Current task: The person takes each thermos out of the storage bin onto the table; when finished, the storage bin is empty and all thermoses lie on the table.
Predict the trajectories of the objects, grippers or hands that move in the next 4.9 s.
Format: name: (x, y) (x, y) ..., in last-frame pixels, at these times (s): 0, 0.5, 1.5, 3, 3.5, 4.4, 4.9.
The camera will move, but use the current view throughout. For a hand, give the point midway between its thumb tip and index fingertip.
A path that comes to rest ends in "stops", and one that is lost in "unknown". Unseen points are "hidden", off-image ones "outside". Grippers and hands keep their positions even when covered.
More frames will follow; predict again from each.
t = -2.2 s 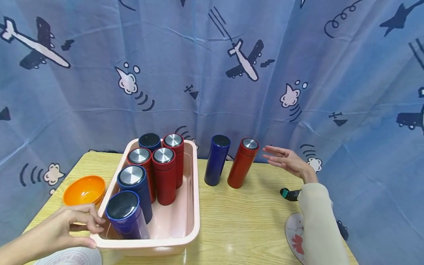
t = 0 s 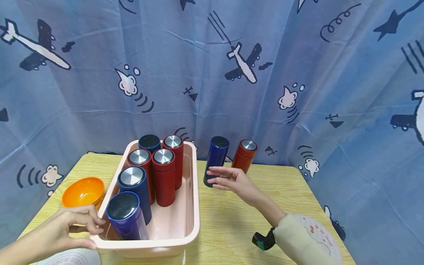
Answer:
red thermos with silver lid: (164, 177) (164, 177) (164, 177) (167, 180) (169, 184) stops
right hand: (220, 174) (203, 165) (178, 157) (176, 161) (178, 165) (176, 164) (180, 160)

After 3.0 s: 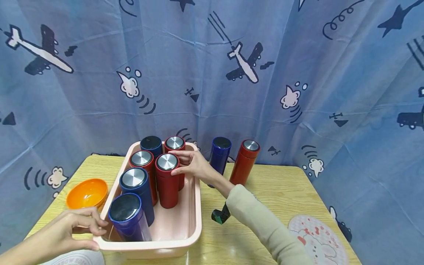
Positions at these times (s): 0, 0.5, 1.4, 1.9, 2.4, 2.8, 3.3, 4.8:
red thermos with silver lid: (168, 181) (170, 185) (170, 185) (172, 184) (173, 181) (175, 176) (177, 173) (200, 155)
right hand: (177, 162) (180, 166) (178, 165) (181, 161) (182, 156) (184, 150) (185, 145) (214, 119)

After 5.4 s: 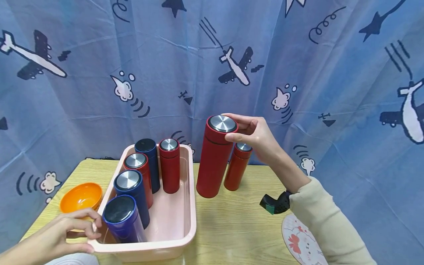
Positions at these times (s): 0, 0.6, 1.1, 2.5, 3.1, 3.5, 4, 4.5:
red thermos with silver lid: (215, 157) (231, 166) (239, 174) (263, 178) (260, 168) stops
right hand: (231, 126) (248, 141) (256, 152) (279, 159) (276, 150) (275, 148) (280, 147) (295, 151)

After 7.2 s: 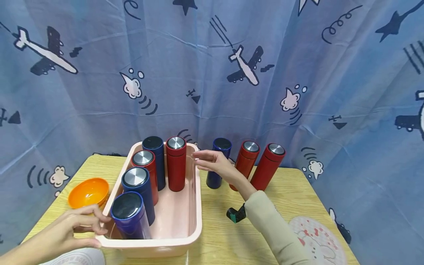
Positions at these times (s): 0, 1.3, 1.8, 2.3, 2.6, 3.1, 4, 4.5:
right hand: (203, 158) (185, 144) (184, 145) (185, 146) (185, 146) (185, 144) (187, 142) (185, 137)

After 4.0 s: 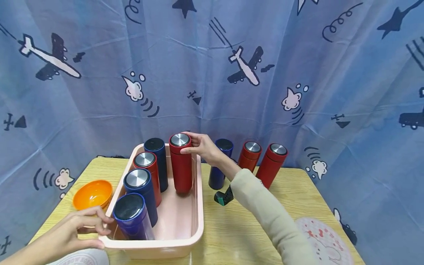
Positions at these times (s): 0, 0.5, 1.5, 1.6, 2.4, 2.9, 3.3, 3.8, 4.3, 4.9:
red thermos with silver lid: (182, 164) (178, 162) (179, 159) (181, 157) (205, 154) (221, 156) (232, 161) (235, 177) (233, 187) (231, 187)
right hand: (188, 143) (186, 138) (188, 130) (191, 128) (221, 121) (240, 125) (250, 132) (252, 150) (249, 164) (246, 168)

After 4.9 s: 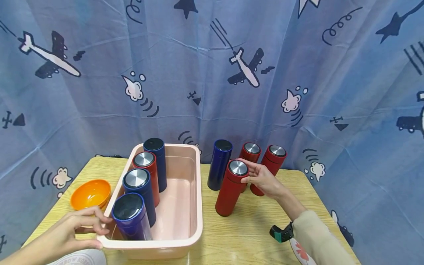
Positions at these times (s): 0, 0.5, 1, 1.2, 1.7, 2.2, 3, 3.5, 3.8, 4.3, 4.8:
red thermos with silver lid: (231, 188) (225, 187) (222, 186) stops
right hand: (246, 169) (238, 167) (237, 167) (238, 167) (242, 166) (254, 168) (248, 176) (218, 164) (199, 149) (177, 132) (171, 139)

